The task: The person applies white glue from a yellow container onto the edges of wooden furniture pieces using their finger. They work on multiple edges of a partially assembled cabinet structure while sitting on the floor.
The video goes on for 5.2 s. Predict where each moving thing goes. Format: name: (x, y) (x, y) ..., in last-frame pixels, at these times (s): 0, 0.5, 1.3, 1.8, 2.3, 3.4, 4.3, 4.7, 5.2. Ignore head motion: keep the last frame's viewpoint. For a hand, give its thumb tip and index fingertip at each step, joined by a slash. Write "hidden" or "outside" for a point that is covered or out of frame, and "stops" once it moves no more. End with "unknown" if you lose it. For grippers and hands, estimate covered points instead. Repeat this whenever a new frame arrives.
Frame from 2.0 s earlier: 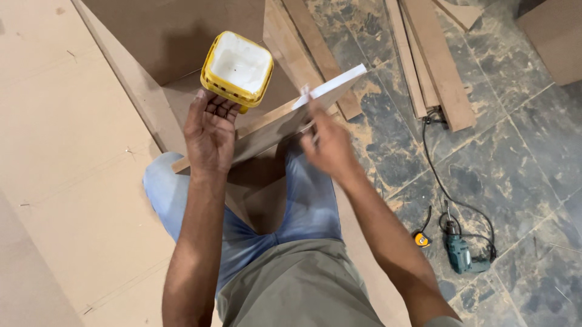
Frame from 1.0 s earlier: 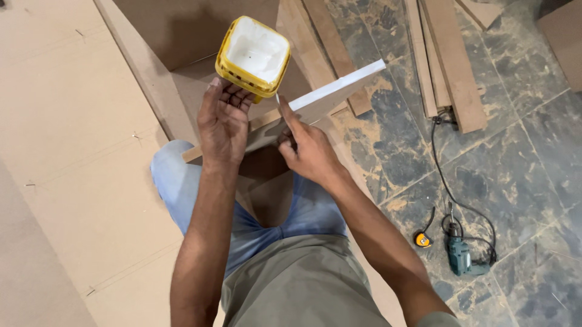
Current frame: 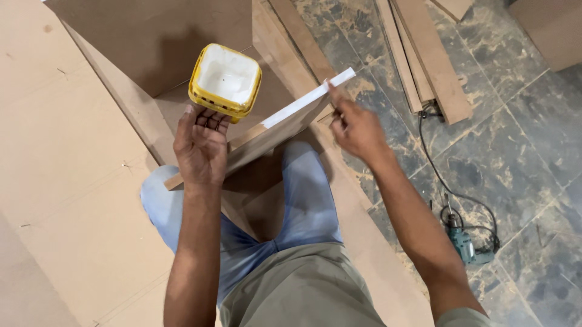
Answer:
yellow glue container: (226, 81) (225, 79) (194, 88) (192, 86) (155, 101) (172, 126) (166, 134) (159, 132) (150, 132)
left hand: (186, 110)/(205, 101) (192, 108)/(202, 100) (206, 135)/(185, 128) (190, 125)/(174, 127) (130, 136)/(141, 124) (147, 159)/(160, 149) (137, 165)/(153, 155) (132, 167)/(147, 156) (122, 169)/(138, 156)
right hand: (344, 113)/(341, 80) (348, 114)/(348, 86) (246, 158)/(225, 93) (236, 154)/(223, 98) (275, 164)/(271, 117) (260, 157)/(259, 122) (271, 160)/(267, 113) (267, 154)/(268, 105) (249, 170)/(241, 123)

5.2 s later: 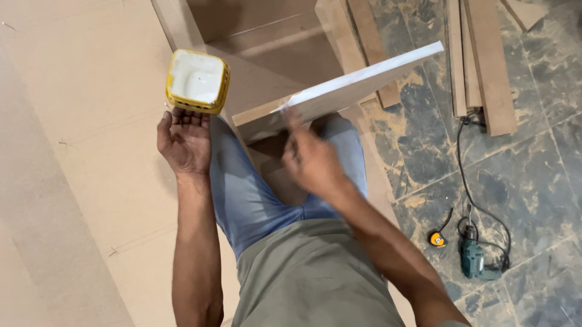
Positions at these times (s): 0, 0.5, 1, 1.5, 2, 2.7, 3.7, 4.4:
yellow glue container: (197, 82) (194, 84) (183, 87) (176, 92) (172, 91) (211, 61) (209, 52) (207, 54)
left hand: (163, 115)/(180, 104) (161, 119)/(176, 109) (152, 125)/(167, 115) (145, 131)/(159, 120) (145, 133)/(159, 124) (179, 94)/(196, 80) (177, 82)/(192, 69) (174, 83)/(187, 70)
right hand: (291, 147)/(298, 97) (279, 143)/(292, 91) (267, 146)/(274, 92) (266, 157)/(265, 104) (250, 152)/(249, 96) (313, 138)/(314, 96) (387, 98)/(424, 47) (381, 100)/(414, 62)

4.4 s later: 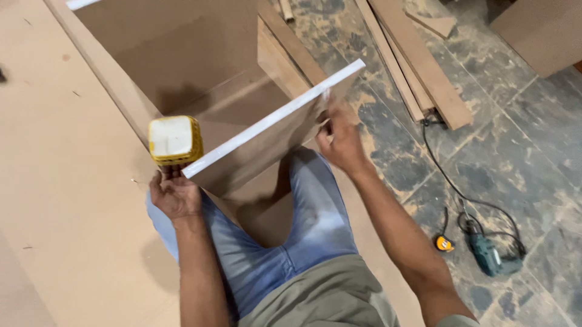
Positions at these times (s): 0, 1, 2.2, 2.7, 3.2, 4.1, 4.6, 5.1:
yellow glue container: (175, 140) (162, 137) (174, 146) (99, 205) (297, 186) (302, 181) stops
left hand: (153, 172)/(162, 158) (147, 176)/(157, 161) (151, 176)/(166, 157) (79, 251)/(83, 219) (265, 203)/(272, 196) (271, 185)/(281, 187) stops
right hand: (324, 126)/(333, 92) (324, 141)/(320, 121) (346, 129)/(338, 93) (338, 124)/(357, 80) (331, 127)/(327, 98) (327, 133)/(328, 101) (347, 117)/(358, 87) (344, 97)/(368, 65)

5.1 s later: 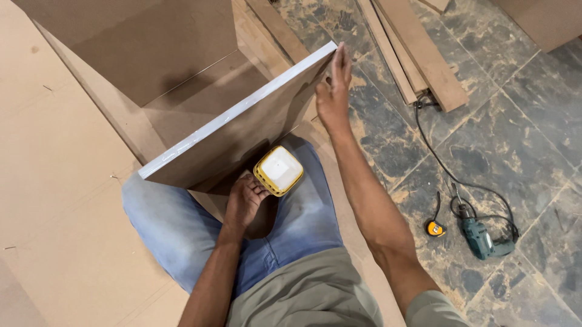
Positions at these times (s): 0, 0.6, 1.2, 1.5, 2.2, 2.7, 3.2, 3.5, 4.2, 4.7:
yellow glue container: (278, 171) (280, 173) (278, 172) (282, 170) (292, 164) (281, 178) (285, 166) (283, 166) (277, 177) (287, 178)
left hand: (247, 178)/(255, 179) (252, 184)/(257, 183) (249, 183)/(257, 181) (256, 183)/(262, 180) (251, 178)/(262, 170) (258, 176)/(270, 169) (263, 177)/(269, 173) (262, 177)/(267, 177) (264, 179)/(268, 180) (264, 194)/(269, 191)
right hand: (317, 79)/(341, 44) (298, 124)/(292, 87) (337, 87)/(340, 49) (262, 164)/(249, 150) (210, 203)/(179, 170) (268, 169)/(258, 110) (290, 138)/(293, 87) (295, 146)/(276, 110) (263, 161)/(263, 122) (304, 143)/(294, 110)

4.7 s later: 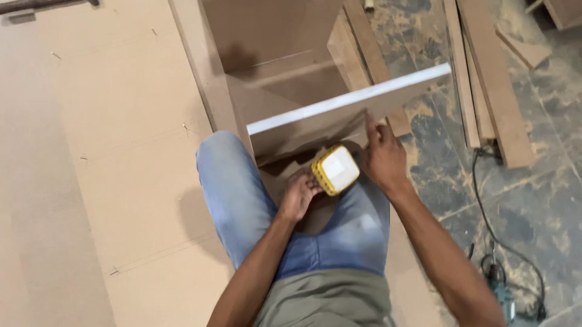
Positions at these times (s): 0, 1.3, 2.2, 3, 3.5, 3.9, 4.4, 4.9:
yellow glue container: (336, 170) hidden hidden hidden outside (123, 26) (167, 24) hidden
small square board scrap: hidden hidden outside outside outside (248, 2) outside outside

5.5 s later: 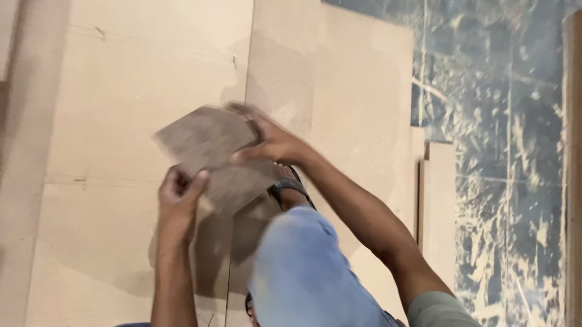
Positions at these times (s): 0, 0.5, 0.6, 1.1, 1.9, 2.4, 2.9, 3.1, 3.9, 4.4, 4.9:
small square board scrap: (207, 141) (400, 186) (391, 178) (391, 178) hidden hidden hidden hidden hidden hidden hidden
wooden-handled hammer: outside outside outside outside outside outside outside outside outside (151, 315) (151, 315)
long MDF panel with protruding nails: (145, 118) (145, 118) (145, 118) (145, 118) (145, 118) (145, 118) (145, 118) (145, 118) (145, 118) (134, 194) (141, 164)
left hand: (205, 173)/(198, 161) (186, 205)/(185, 200) (184, 211)/(183, 210) (151, 197)/(145, 196) outside outside outside outside (179, 317)/(185, 323) (148, 267)/(142, 271) (158, 219)/(150, 218)
right hand: (246, 155)/(244, 110) (399, 185)/(397, 181) (385, 177)/(396, 175) (206, 156)/(200, 136) (124, 121)/(107, 104) (51, 278)/(23, 289) (127, 306)/outside (120, 303)/(102, 325) (41, 276)/(5, 292) (113, 124)/(90, 110) (119, 95)/(110, 81)

